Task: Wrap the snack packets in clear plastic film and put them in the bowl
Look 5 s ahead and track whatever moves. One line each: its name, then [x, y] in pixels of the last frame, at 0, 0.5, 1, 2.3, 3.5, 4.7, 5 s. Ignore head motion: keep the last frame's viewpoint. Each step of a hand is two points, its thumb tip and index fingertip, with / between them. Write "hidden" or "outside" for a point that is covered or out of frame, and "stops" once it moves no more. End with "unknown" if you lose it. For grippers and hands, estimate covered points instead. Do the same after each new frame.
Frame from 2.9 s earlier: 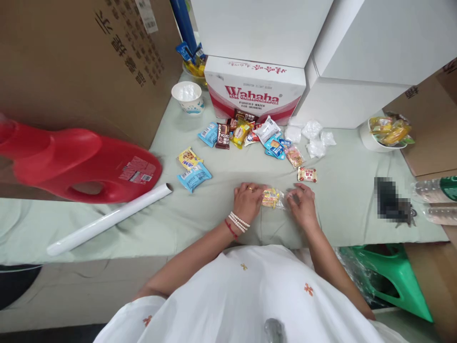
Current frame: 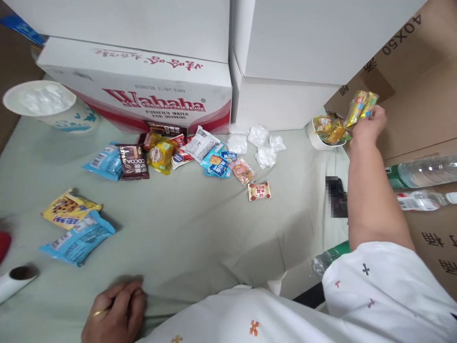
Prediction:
yellow snack packet in clear film: [304, 157] [336, 120] [335, 115] [336, 130] stops
clear plastic film sheet: [277, 143] [277, 143] [277, 143] [277, 145] [291, 152] [205, 249] [210, 249]
left hand: [140, 291]/[143, 287] [142, 294]/[152, 284] [139, 293]/[148, 282] [124, 310]/[138, 297] [111, 337]/[125, 325] [200, 254]/[204, 254] [173, 260]/[183, 260]

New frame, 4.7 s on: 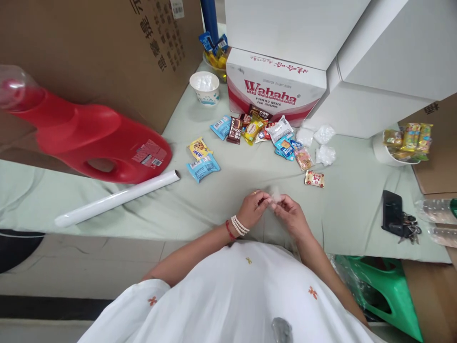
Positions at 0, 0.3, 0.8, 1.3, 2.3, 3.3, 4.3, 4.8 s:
clear plastic film sheet: [274, 197] [278, 199] [267, 198] [268, 206] [265, 187] [267, 187] [261, 194] [263, 202]
left hand: [272, 198]/[269, 203] [261, 191]/[258, 199] [260, 192]/[257, 199] [246, 190]/[245, 197] [254, 187]/[253, 194] [249, 208]/[242, 209] [246, 199]/[243, 199] [238, 194]/[237, 203]
right hand: [276, 202]/[276, 200] [293, 202]/[292, 203] [275, 203]/[277, 192] [287, 198]/[285, 202] [301, 187]/[290, 193] [279, 191]/[282, 193] [277, 195]/[280, 198] [285, 194]/[287, 197]

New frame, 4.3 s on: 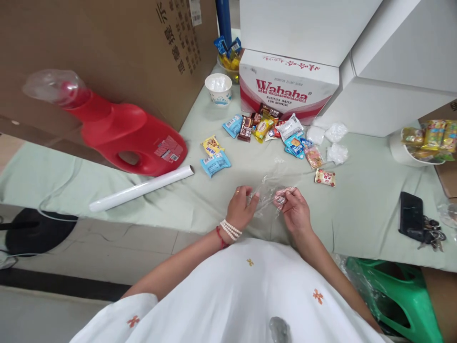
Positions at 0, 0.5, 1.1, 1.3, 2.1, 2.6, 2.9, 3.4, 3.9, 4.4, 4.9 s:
clear plastic film sheet: [270, 191] [272, 199] [266, 207] [272, 206] [272, 194] [280, 195] [279, 194] [279, 192] [271, 192] [273, 194] [281, 186]
left hand: [255, 194]/[252, 194] [248, 189]/[246, 197] [242, 189]/[239, 184] [255, 194]/[253, 195] [257, 175]/[252, 181] [272, 176]/[271, 187] [271, 173]/[266, 177] [265, 175]/[259, 181] [239, 160]/[239, 162] [256, 195]/[256, 178] [255, 198]/[253, 185]
right hand: [286, 191]/[289, 194] [294, 190]/[296, 194] [293, 193]/[293, 195] [289, 199]/[293, 186] [294, 178]/[295, 175] [300, 179]/[299, 175] [300, 180]/[299, 176] [306, 176]/[306, 174] [308, 177]/[311, 175] [307, 171]/[307, 168] [224, 172]/[218, 157]

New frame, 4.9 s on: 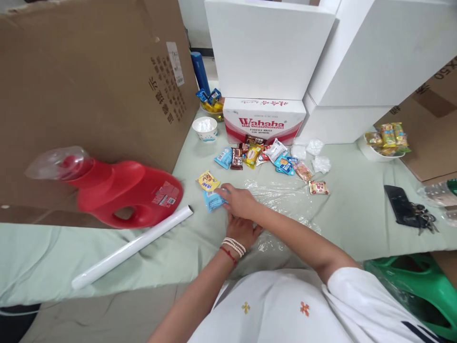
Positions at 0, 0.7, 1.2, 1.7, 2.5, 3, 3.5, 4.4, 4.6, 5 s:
light blue snack packet: [213, 199] [273, 206] [274, 205] [274, 205] [267, 203] [269, 204] [275, 200] [284, 202] [296, 204] [356, 147]
clear plastic film sheet: [282, 205] [282, 205] [277, 218] [272, 200] [261, 204] [271, 204] [283, 201] [284, 202] [297, 204] [356, 147]
left hand: [260, 223]/[255, 210] [253, 215]/[248, 199] [251, 256]/[256, 235] [246, 197]/[244, 204] [241, 200]/[246, 194] [248, 205]/[242, 200] [276, 202]/[278, 206] [287, 221]/[288, 213] [280, 227]/[284, 215] unknown
right hand: [225, 204]/[217, 191] [278, 214]/[274, 199] [301, 241]/[295, 234] [298, 201]/[298, 205] [278, 210]/[272, 214] [277, 217]/[270, 218] [276, 218]/[271, 221] [288, 209]/[283, 212] [307, 204]/[301, 205] [356, 143]/[351, 144]

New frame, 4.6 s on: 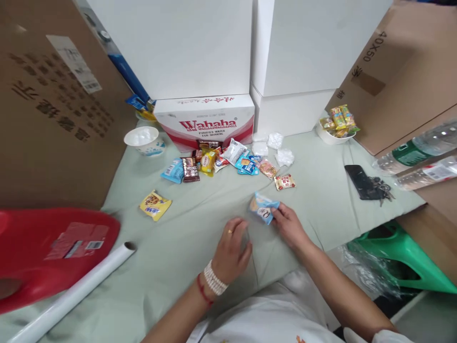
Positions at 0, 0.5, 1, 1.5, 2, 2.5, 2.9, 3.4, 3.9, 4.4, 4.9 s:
light blue snack packet: [264, 207] [315, 135] [300, 138] stops
clear plastic film sheet: [264, 207] [315, 135] [300, 138] stops
clear plastic film sheet: [285, 157] [285, 157] [282, 157] [284, 158] [284, 158] [282, 159] [281, 160] [276, 164] [247, 198] [227, 213] [236, 209]
right hand: [272, 205]/[269, 207] [314, 130]/[310, 132] [290, 152]/[291, 152] [290, 160]/[290, 159] [288, 164]/[288, 164] [287, 161]/[288, 161] [290, 162]/[288, 164] [279, 159]/[279, 162] [248, 189]/[250, 191] [233, 219]/[237, 214] [275, 168]/[279, 168]

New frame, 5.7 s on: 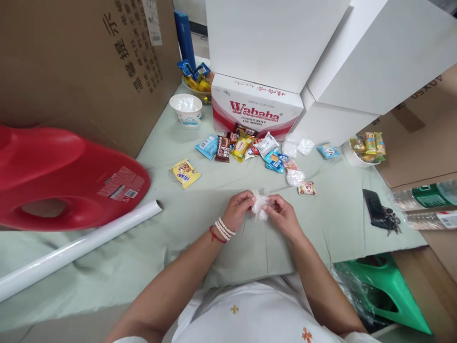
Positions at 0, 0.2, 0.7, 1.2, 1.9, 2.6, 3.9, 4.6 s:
clear plastic film sheet: [259, 205] [276, 200] [265, 204] [273, 200] [272, 207] [272, 217] [281, 213] [283, 223]
folded clear plastic film piece: hidden hidden [246, 205] [238, 192] stops
left hand: [257, 198]/[251, 206] [247, 188]/[244, 195] [250, 188]/[244, 196] [270, 211]/[265, 229] [273, 214]/[268, 216] [270, 209]/[264, 216] [263, 212]/[264, 218] [276, 237]/[279, 227]
right hand: [264, 206]/[267, 202] [282, 201]/[278, 200] [292, 218]/[283, 211] [292, 214]/[294, 215] [301, 222]/[302, 213] [301, 251]/[297, 252] [296, 207]/[300, 212] [296, 219]/[295, 223]

